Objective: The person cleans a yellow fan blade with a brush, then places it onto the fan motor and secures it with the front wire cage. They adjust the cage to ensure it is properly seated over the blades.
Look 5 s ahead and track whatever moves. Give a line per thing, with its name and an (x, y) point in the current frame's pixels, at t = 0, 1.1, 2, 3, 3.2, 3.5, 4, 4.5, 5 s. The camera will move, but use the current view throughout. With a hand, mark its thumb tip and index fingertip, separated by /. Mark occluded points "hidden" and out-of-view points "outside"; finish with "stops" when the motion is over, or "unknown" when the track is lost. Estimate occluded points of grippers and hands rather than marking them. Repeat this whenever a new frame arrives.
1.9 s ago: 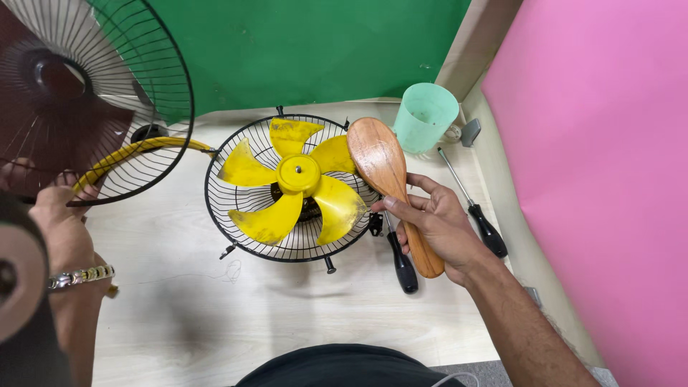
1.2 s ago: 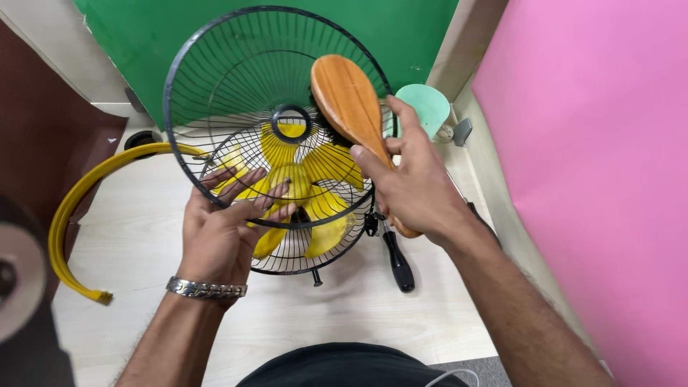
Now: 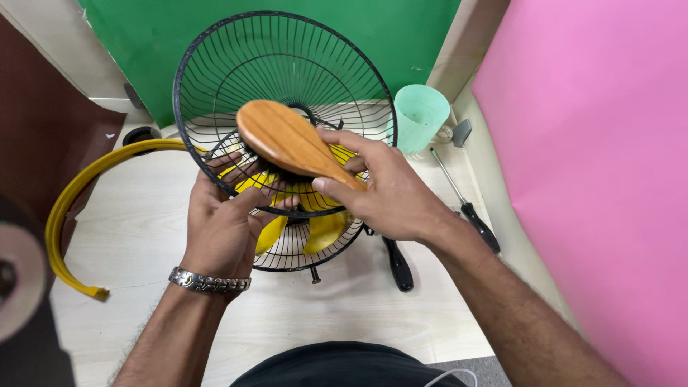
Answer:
wooden brush with black bristles: (299, 148) (234, 127) (268, 181) (371, 110) (377, 94) (347, 79) (255, 139) (289, 134) (325, 103)
black wire front fan cage: (286, 114) (276, 95) (211, 97) (238, 105) (262, 120) (310, 161) (291, 135) (282, 124) (271, 126)
left hand: (262, 188)/(245, 150) (199, 156)/(245, 124) (103, 132)/(162, 127) (127, 111)/(186, 121) (146, 109)/(203, 131) (189, 128)/(251, 161) (131, 116)/(223, 120) (144, 115)/(234, 130) (126, 121)/(218, 142)
right hand: (314, 181)/(313, 122) (272, 165)/(266, 120) (294, 190)/(324, 185) (383, 133)/(418, 121) (391, 120)/(421, 114) (365, 111)/(394, 91) (295, 174)/(309, 156) (325, 154)/(352, 124) (343, 134)/(374, 134)

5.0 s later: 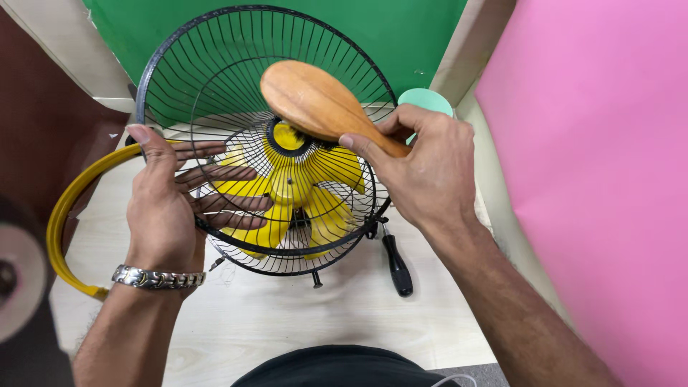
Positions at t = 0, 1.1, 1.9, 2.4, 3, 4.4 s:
wooden brush with black bristles: (328, 110) (418, 220) (412, 229) (406, 249) stops
black wire front fan cage: (274, 131) (163, 131) (143, 116) (211, 102) (281, 174) (286, 179)
left hand: (132, 126)/(222, 147) (69, 184)/(129, 170) (121, 192)/(93, 162) (111, 152)/(136, 103) (252, 214)/(258, 167) (244, 204)/(198, 201)
right hand: (346, 139)/(377, 140) (419, 229)/(418, 241) (410, 233)/(424, 229) (408, 94)/(354, 122) (380, 161)/(369, 159) (376, 164)/(360, 166)

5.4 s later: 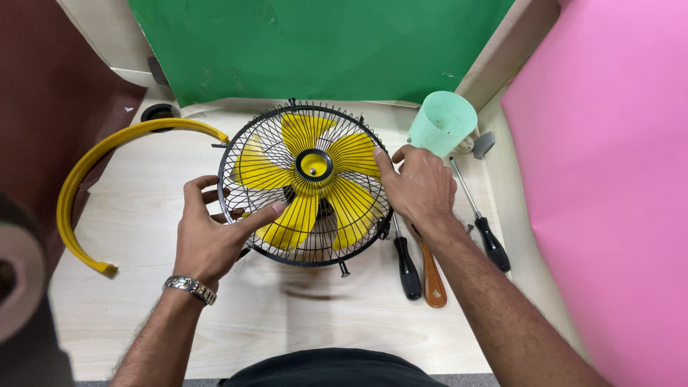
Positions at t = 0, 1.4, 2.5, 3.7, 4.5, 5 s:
black wire front fan cage: (310, 180) (306, 191) stops
left hand: (278, 210)/(217, 183) (276, 159)/(231, 178) (276, 163)/(225, 144) (269, 168)/(230, 136) (265, 168)/(242, 132) (281, 169)/(226, 138)
right hand: (378, 155)/(398, 165) (376, 163)/(375, 174) (377, 170)/(385, 176) (381, 168)/(377, 174) (379, 169)/(378, 173) (377, 162)/(375, 169)

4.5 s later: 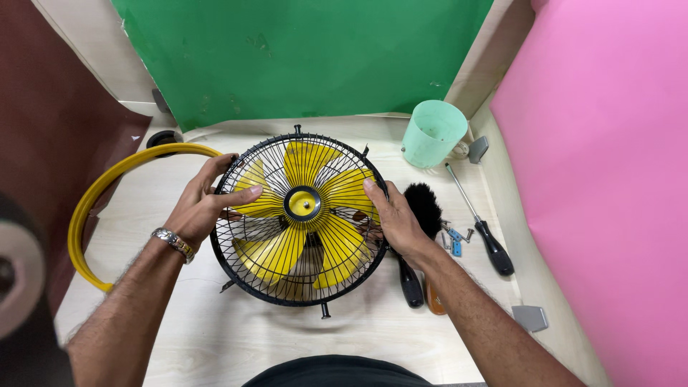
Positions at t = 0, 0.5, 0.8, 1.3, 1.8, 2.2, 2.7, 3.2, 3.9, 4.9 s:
left hand: (257, 192)/(234, 157) (272, 191)/(220, 164) (290, 182)/(223, 167) (287, 183)/(227, 163) (292, 186)/(229, 162) (293, 186)/(231, 163) (291, 181)/(230, 171) (287, 178)/(225, 171) (289, 178)/(223, 172) (288, 183)/(206, 171)
right hand: (369, 184)/(371, 187) (366, 178)/(368, 183) (361, 172)/(372, 176) (363, 176)/(372, 182) (361, 178)/(373, 156) (355, 175)/(359, 148) (354, 169)/(360, 147) (352, 160)/(356, 146) (352, 158)/(353, 150) (333, 176)/(343, 147)

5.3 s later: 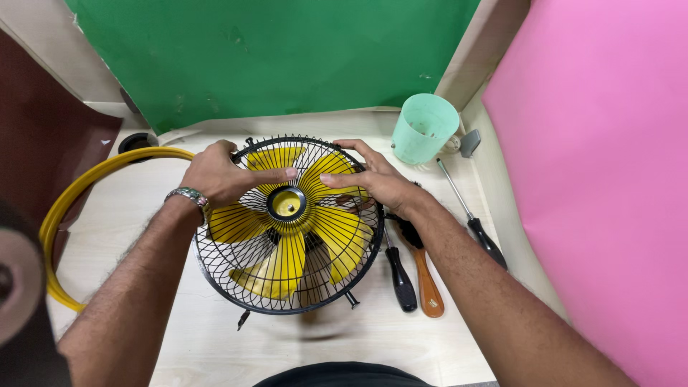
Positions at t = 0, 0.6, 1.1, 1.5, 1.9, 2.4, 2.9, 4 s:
left hand: (291, 179)/(234, 159) (295, 187)/(245, 147) (289, 187)/(246, 140) (286, 191)/(247, 142) (246, 193)/(209, 152) (276, 218)/(201, 172) (262, 216)/(197, 217) (288, 209)/(254, 161)
right hand: (326, 181)/(333, 146) (326, 185)/(335, 146) (327, 185)/(337, 147) (325, 186)/(336, 148) (333, 197)/(344, 157) (336, 193)/(353, 159) (396, 199)/(382, 202) (365, 201)/(384, 174)

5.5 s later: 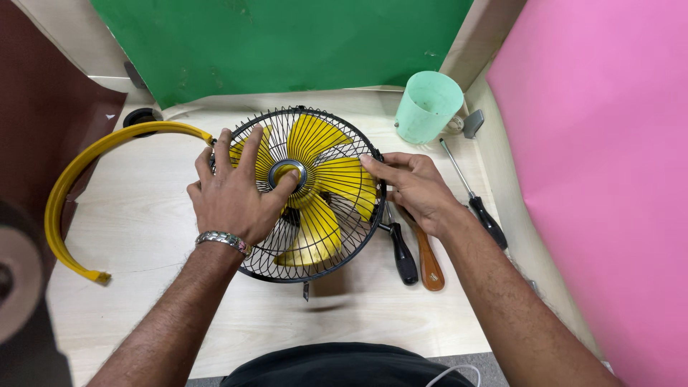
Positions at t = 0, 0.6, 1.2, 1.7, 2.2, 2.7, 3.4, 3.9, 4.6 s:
left hand: (293, 179)/(256, 132) (291, 185)/(258, 135) (293, 184)/(257, 132) (293, 182)/(250, 135) (290, 184)/(241, 141) (292, 182)/(241, 145) (278, 146)/(227, 129) (273, 143)/(226, 134) (267, 146)/(215, 153)
right hand: (367, 161)/(369, 163) (364, 168)/(380, 168) (365, 169)/(377, 170) (356, 166)/(376, 157) (320, 180)/(373, 148) (321, 179)/(367, 146) (327, 162)/(344, 124) (325, 157)/(340, 121) (323, 143)/(353, 110)

